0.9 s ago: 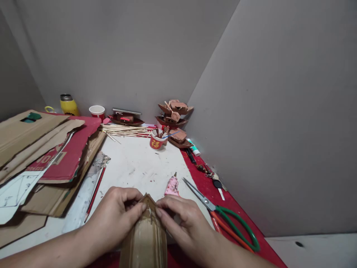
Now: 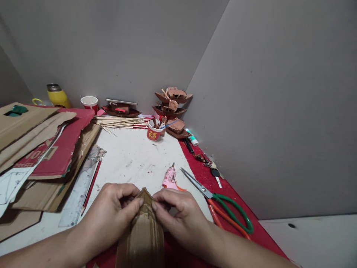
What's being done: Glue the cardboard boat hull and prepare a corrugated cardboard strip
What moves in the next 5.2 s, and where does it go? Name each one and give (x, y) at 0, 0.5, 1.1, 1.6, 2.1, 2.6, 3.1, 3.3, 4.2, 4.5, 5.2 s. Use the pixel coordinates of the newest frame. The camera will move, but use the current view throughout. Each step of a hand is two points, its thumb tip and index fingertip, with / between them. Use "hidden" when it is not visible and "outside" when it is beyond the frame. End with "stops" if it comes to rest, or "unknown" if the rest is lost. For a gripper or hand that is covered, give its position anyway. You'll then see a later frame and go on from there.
brown cardboard boat hull: (141, 240) (141, 242) (143, 242) (142, 241) (142, 242) (141, 246) (140, 250) (140, 250) (147, 249) (148, 248) (151, 246)
left hand: (143, 200)/(139, 215) (143, 201)/(138, 214) (145, 200)/(141, 211) (146, 198)/(149, 207) (142, 196)/(141, 211) (147, 201)/(151, 211) (146, 199)/(150, 210) (145, 198)/(146, 213) (148, 194)/(156, 204) (146, 190)/(154, 208) (147, 197)/(143, 195)
right hand: (154, 203)/(152, 213) (153, 204)/(154, 215) (153, 205)/(153, 215) (155, 206)/(157, 219) (154, 206)/(159, 219) (152, 208)/(159, 221) (154, 209)/(160, 222) (153, 208)/(160, 222) (152, 203)/(149, 209) (153, 200)/(149, 211) (155, 199)/(154, 197)

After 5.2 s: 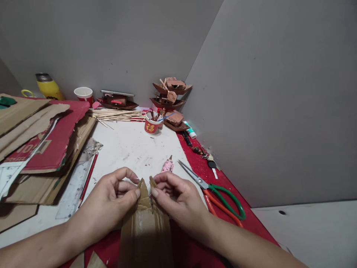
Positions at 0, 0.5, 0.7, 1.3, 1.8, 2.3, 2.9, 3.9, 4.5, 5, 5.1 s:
brown cardboard boat hull: (146, 234) (147, 235) (147, 235) (148, 239) (150, 240) (148, 240) (150, 241) (147, 245) (148, 244) (145, 245) (144, 249)
left hand: (143, 189)/(139, 187) (145, 192)/(139, 191) (145, 194)/(141, 194) (146, 196)/(143, 199) (145, 197)/(144, 205) (146, 196)/(145, 188) (147, 196)/(150, 198) (146, 193)/(150, 197) (146, 196)/(141, 191) (148, 196)/(145, 185) (150, 196)/(147, 182)
right hand: (151, 191)/(150, 189) (151, 193)/(153, 202) (151, 194)/(153, 203) (151, 197)/(157, 206) (151, 198)/(156, 207) (151, 198)/(156, 207) (150, 199)/(155, 209) (155, 192)/(155, 191) (151, 193)/(154, 201) (147, 198)/(150, 195) (148, 197)/(150, 194)

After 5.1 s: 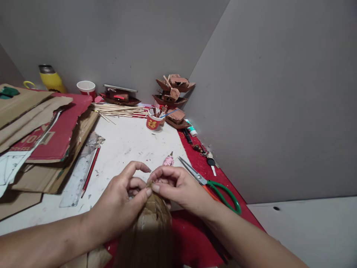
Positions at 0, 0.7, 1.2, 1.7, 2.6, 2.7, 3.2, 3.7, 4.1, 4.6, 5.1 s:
brown cardboard boat hull: (146, 234) (143, 175) (157, 160) (144, 197) (144, 244) (145, 239) (141, 254) (140, 253) (145, 257) (146, 256) (151, 264)
left hand: (151, 187)/(149, 175) (125, 160)/(116, 160) (122, 174)/(125, 179) unknown
right hand: (150, 187)/(152, 185) (184, 146)/(182, 149) (194, 148)/(189, 148) (182, 163)/(178, 160) (171, 172)/(170, 171) (170, 172)/(169, 171) (166, 178)/(163, 176) (161, 183)/(160, 187) (159, 187)/(158, 192) (158, 188)/(157, 193) (158, 193)/(155, 197)

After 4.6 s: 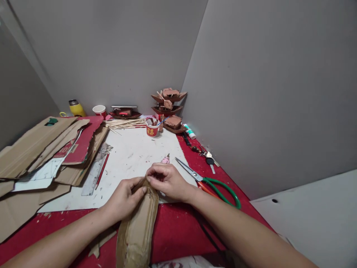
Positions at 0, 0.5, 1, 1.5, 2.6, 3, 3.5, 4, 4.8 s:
brown cardboard boat hull: (138, 224) (140, 228) (138, 229) (137, 224) (139, 227) (138, 229) stops
pink hot glue gun: (166, 160) (166, 160) (166, 160) (160, 174) (162, 169) stops
left hand: (149, 189)/(153, 188) (152, 190)/(152, 196) (150, 190)/(153, 194) (146, 183)/(146, 189) (141, 180)/(149, 179) (141, 177)/(144, 190) (141, 178)/(148, 185) (140, 178)/(147, 185) (141, 175)/(146, 188)
right hand: (149, 178)/(147, 182) (148, 181)/(146, 184) (146, 180)/(144, 181) (161, 161)/(159, 164) (146, 187)/(150, 195) (145, 190)/(151, 196) (145, 193)/(148, 198) (147, 194)/(155, 200) (146, 194)/(154, 200)

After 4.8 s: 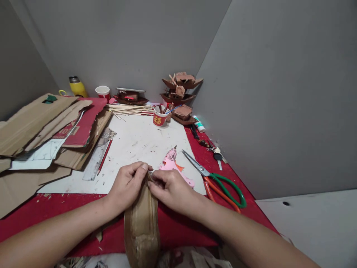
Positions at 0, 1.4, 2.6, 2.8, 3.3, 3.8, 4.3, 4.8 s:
brown cardboard boat hull: (142, 220) (142, 209) (134, 156) (134, 143) (126, 157) (144, 157) (146, 166) (127, 151)
left hand: (147, 164)/(151, 178) (144, 171)/(146, 180) unknown
right hand: (150, 183)/(159, 191) (152, 175)/(159, 184) (168, 148)/(171, 147) (165, 148)/(169, 147) (151, 168)/(151, 159) (150, 168)/(147, 167) (150, 186)/(144, 189) (158, 153)/(153, 157)

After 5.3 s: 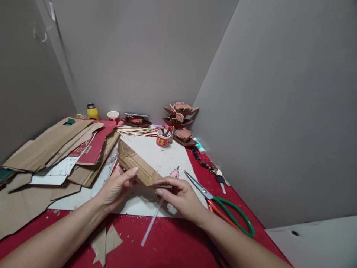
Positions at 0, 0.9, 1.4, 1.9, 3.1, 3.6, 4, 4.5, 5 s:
brown cardboard boat hull: (139, 168) (138, 207) (139, 206) (139, 209) (143, 205) (143, 199) (145, 198) (144, 196) (141, 196)
left hand: (138, 166)/(137, 154) (144, 179)/(146, 175) (146, 180)/(148, 179) (143, 184)/(146, 184) (148, 181)/(148, 187) (149, 174)/(155, 171) (148, 173)/(153, 182) (149, 172)/(152, 178) (146, 165)/(149, 171)
right hand: (156, 191)/(152, 185) (169, 174)/(163, 161) (161, 188)/(170, 198) (153, 186)/(160, 193) (151, 183)/(155, 192) (154, 177)/(159, 186) (154, 178)/(156, 188) (152, 179)/(155, 189) (152, 183)/(155, 189)

